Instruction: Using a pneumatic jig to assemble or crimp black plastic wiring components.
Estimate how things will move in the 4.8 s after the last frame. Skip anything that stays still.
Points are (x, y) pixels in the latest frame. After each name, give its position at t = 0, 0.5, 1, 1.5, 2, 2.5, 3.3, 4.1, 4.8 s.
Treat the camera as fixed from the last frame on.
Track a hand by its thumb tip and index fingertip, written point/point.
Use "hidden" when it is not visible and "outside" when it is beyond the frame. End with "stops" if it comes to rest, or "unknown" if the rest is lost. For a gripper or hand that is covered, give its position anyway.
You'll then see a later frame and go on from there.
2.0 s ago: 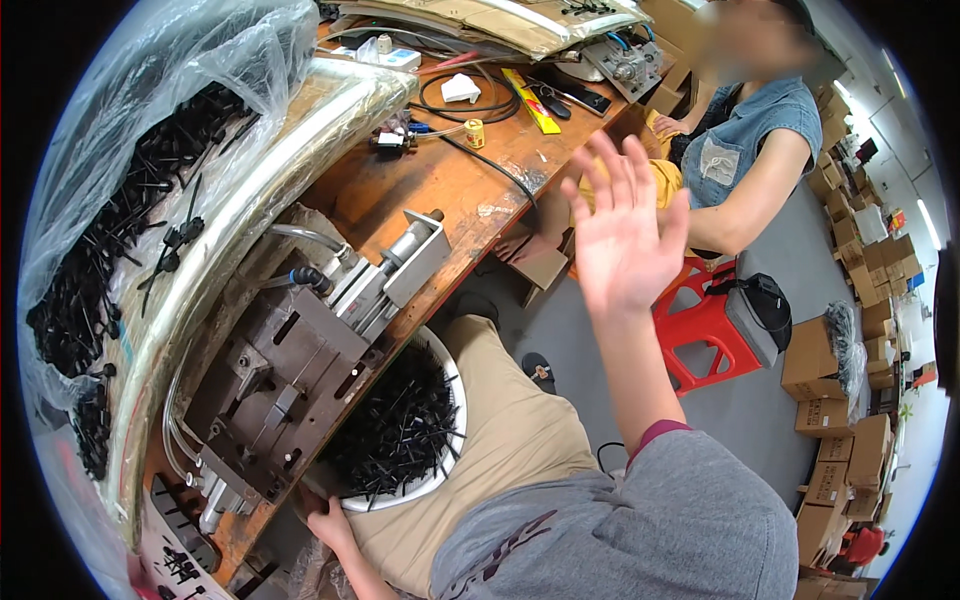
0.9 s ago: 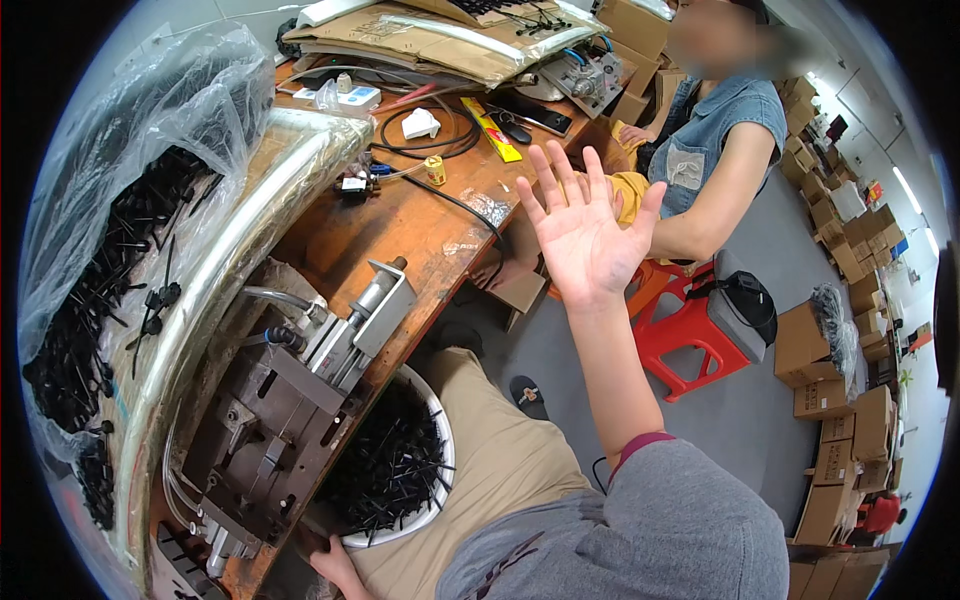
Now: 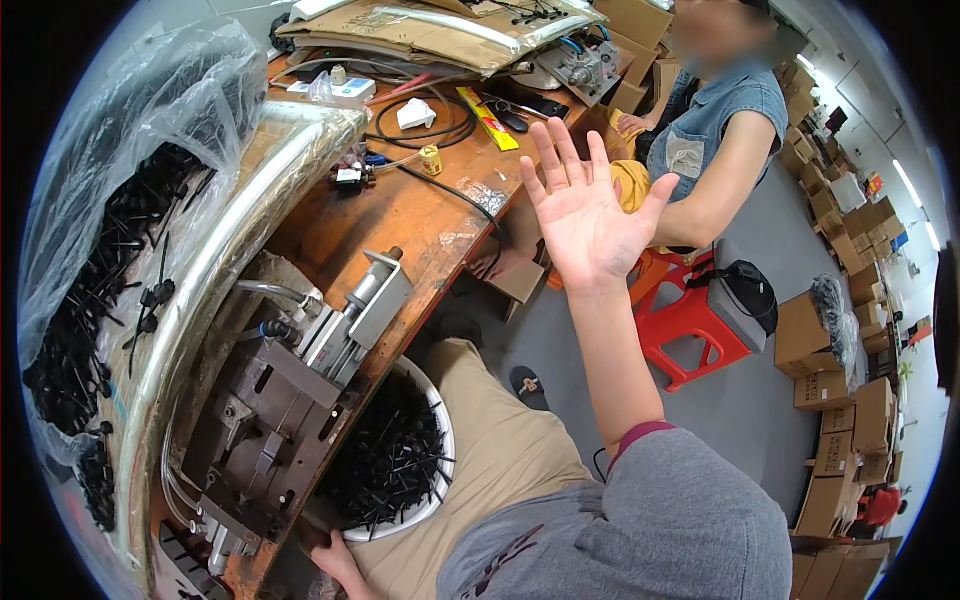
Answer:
bunch of black plastic wands: (153, 300) (153, 300) (153, 300) (153, 300) (143, 316) (158, 316) (274, 504) (318, 508) (311, 522)
left hand: (333, 534)/(307, 525) (335, 532)/(309, 522) (358, 551)/(324, 543) (384, 546)/(350, 538) (385, 548)/(354, 541) (406, 534)/(381, 528) (253, 527)/(281, 448) (300, 503)/(310, 472) (293, 512)/(308, 477)
right hand: (686, 181)/(594, 132) (495, 270)/(509, 311) (304, 340)/(286, 316) (150, 342)/(143, 270) (149, 327)/(151, 295) (153, 335)/(155, 311) (298, 501)/(256, 506) (349, 508)/(306, 501) (384, 528)/(350, 515)

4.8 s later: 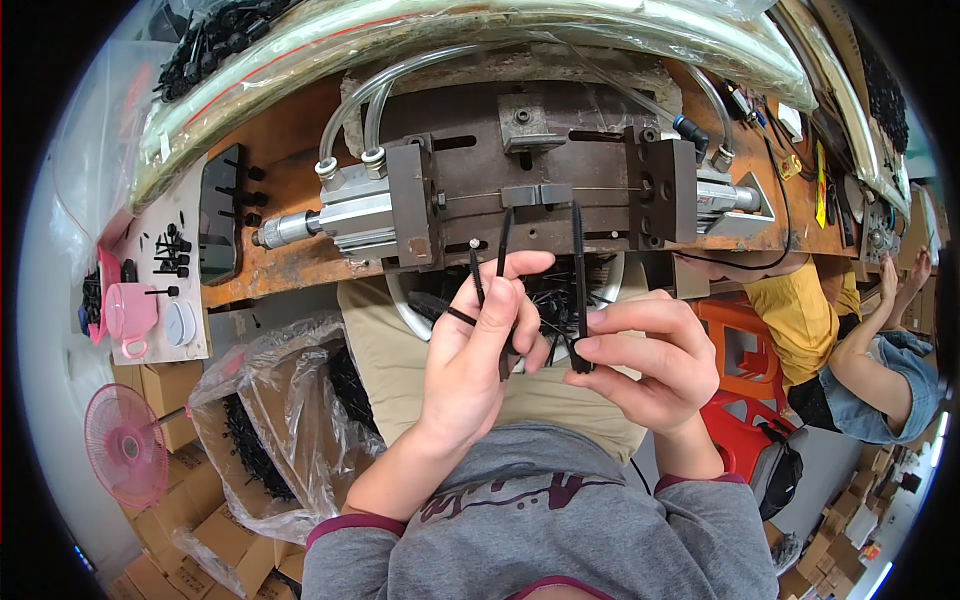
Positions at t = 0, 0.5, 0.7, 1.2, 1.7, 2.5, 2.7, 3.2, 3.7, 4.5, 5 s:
bunch of black plastic wands: (492, 300) (455, 303) (359, 286) hidden (318, 356) (204, 271) (253, 327) (441, 341) (435, 338) (442, 330) (471, 326)
black plastic wand with cap: (579, 292) (556, 357) (559, 390) (532, 377) (382, 340) (228, 226) (228, 226) hidden hidden hidden hidden
black plastic wand with cap: hidden hidden hidden hidden hidden hidden hidden (448, 309) (495, 309) (540, 208) (540, 192)
left hand: (497, 274)/(539, 257) (524, 281)/(541, 271) (382, 241)/(405, 235) unknown
right hand: (570, 379)/(584, 344) (561, 418)/(569, 381) (568, 442)/(578, 398) (540, 424)/(554, 379) (417, 393)/(390, 380) (482, 380)/(464, 358) (484, 383)/(472, 352) (493, 399)/(479, 373) (519, 392)/(497, 360) (561, 286)/(552, 254) (565, 288)/(553, 258)

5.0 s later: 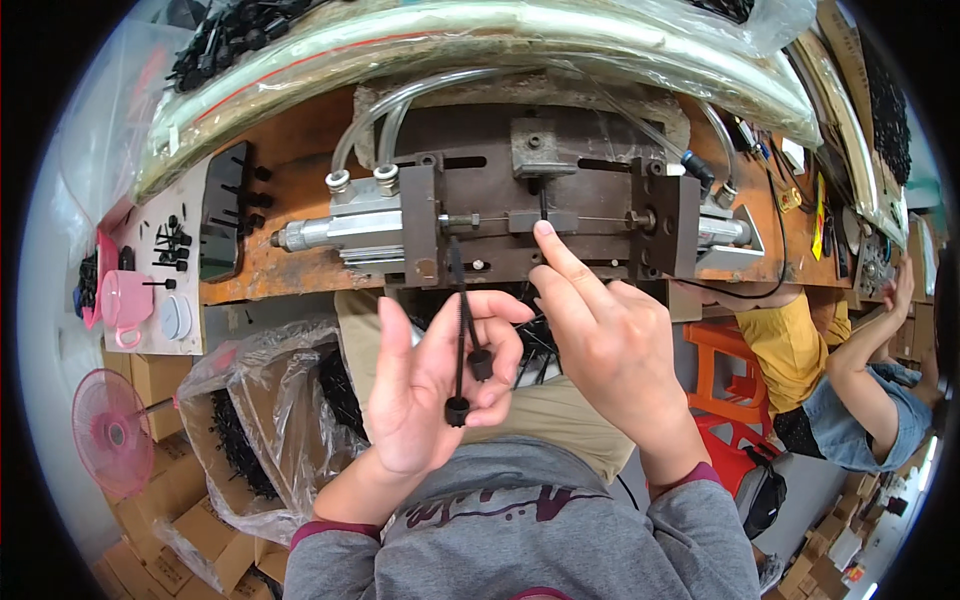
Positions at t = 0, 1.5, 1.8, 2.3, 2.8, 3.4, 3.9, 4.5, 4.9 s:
bunch of black plastic wands: (466, 345) (470, 328) (463, 321) (478, 305) (502, 317) (529, 373) (474, 383) (474, 323) (447, 381)
black plastic wand with cap: hidden (529, 376) (561, 282) (542, 218) (581, 264) (530, 294) (584, 272) (544, 323) hidden
left hand: (362, 291)/(521, 312) (514, 313)/(549, 325) (510, 352)/(503, 279) (474, 388)/(460, 303) (498, 393)/(500, 361) (522, 436)/(530, 402) (496, 445)/(482, 401) (489, 315)/(529, 315) (510, 363)/(520, 348)
right hand: (561, 314)/(551, 284) (528, 441)/(543, 408) (547, 348)/(566, 320) (545, 305)/(553, 284) (556, 329)/(574, 302) (567, 307)/(545, 301) (650, 291)/(610, 277) (596, 341)/(575, 330) (542, 330)/(521, 303)

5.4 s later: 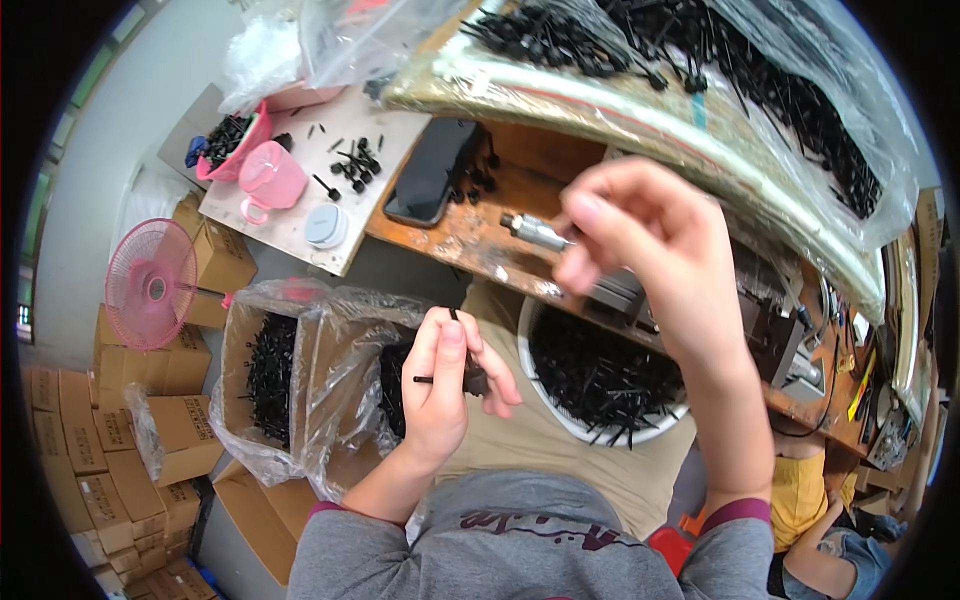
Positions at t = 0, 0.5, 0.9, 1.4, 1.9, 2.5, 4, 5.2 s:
bunch of black plastic wands: (458, 375) (344, 290) (399, 119) (381, 107) (393, 128) stops
left hand: (450, 324)/(472, 346) (323, 239)/(357, 256) (421, 108)/(429, 117) (402, 97)/(392, 102) (374, 110)/(352, 101) (509, 291)/(535, 253) (559, 396)/(581, 363) (745, 135)/(754, 123)
right hand: (580, 203)/(570, 206) (489, 44)/(489, 38) (651, 377)/(642, 368) (667, 416)/(653, 408) (679, 430)/(664, 417) (777, 331)/(782, 321) (649, 27)/(681, 10) (807, 177)/(818, 150)

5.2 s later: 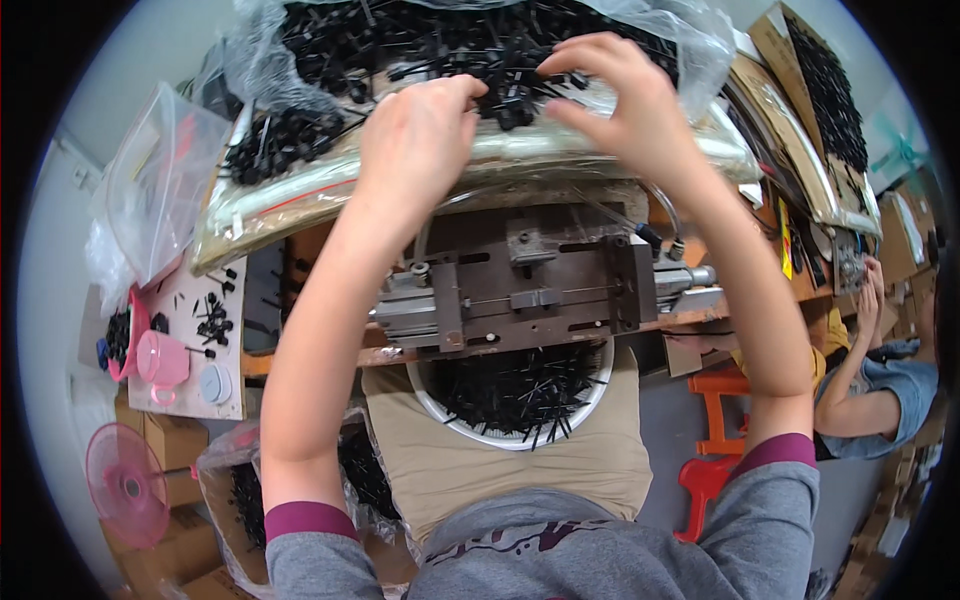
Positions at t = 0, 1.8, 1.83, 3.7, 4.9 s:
black plastic wand with cap: hidden hidden hidden (593, 304) (535, 294)
left hand: (470, 112)/(477, 93) (539, 366)/(539, 342) (538, 366)/(539, 342) (535, 367)/(539, 339) (532, 427)/(519, 412)
right hand: (554, 103)/(550, 68) (648, 80)/(642, 72) (660, 79)/(652, 72) (591, 370)/(592, 340) (550, 361)/(547, 335)

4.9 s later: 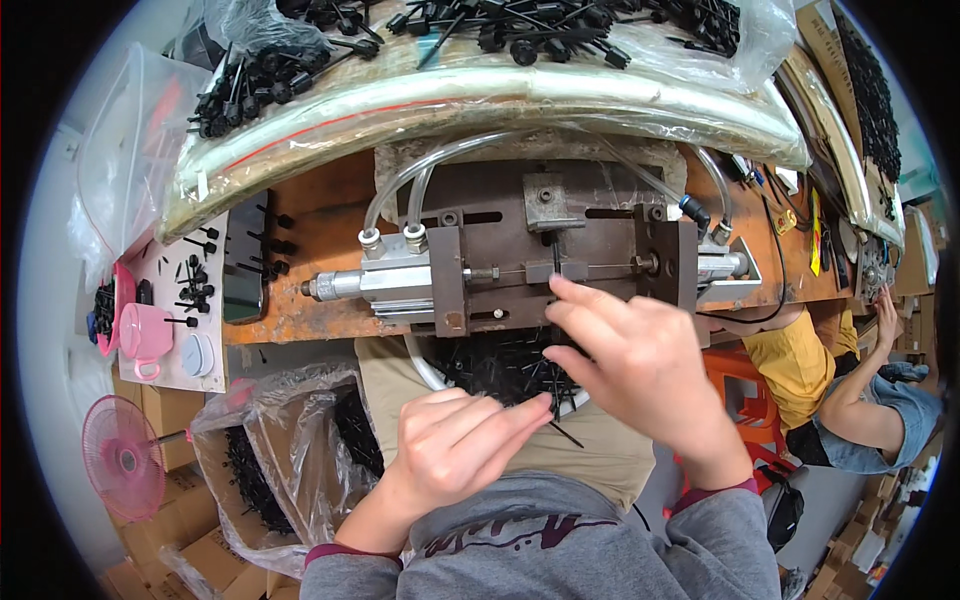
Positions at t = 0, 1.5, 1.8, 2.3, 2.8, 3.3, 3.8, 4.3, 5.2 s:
bunch of black plastic wands: hidden outside outside (677, 271) (708, 318) (675, 327) (707, 298) (721, 334) (688, 331)
black plastic wand with cap: hidden hidden hidden (547, 322) (555, 266) (553, 266) hidden hidden hidden
black plastic wand with cap: hidden hidden hidden hidden hidden hidden (581, 343) (554, 266) hidden
left hand: (542, 423)/(529, 407) (535, 439)/(538, 406) (532, 418)/(533, 384) (547, 404)/(546, 365) (556, 348)/(560, 321) (552, 351)/(557, 318) (575, 427)/(582, 387) (556, 347)/(560, 324) (557, 357)/(557, 332)
right hand: (569, 348)/(568, 319) outside outside (688, 252)/(662, 244) (714, 320)/(698, 304) (708, 298)/(680, 307) (732, 294)/(713, 275) (685, 338)/(721, 321) (656, 331)/(678, 317)

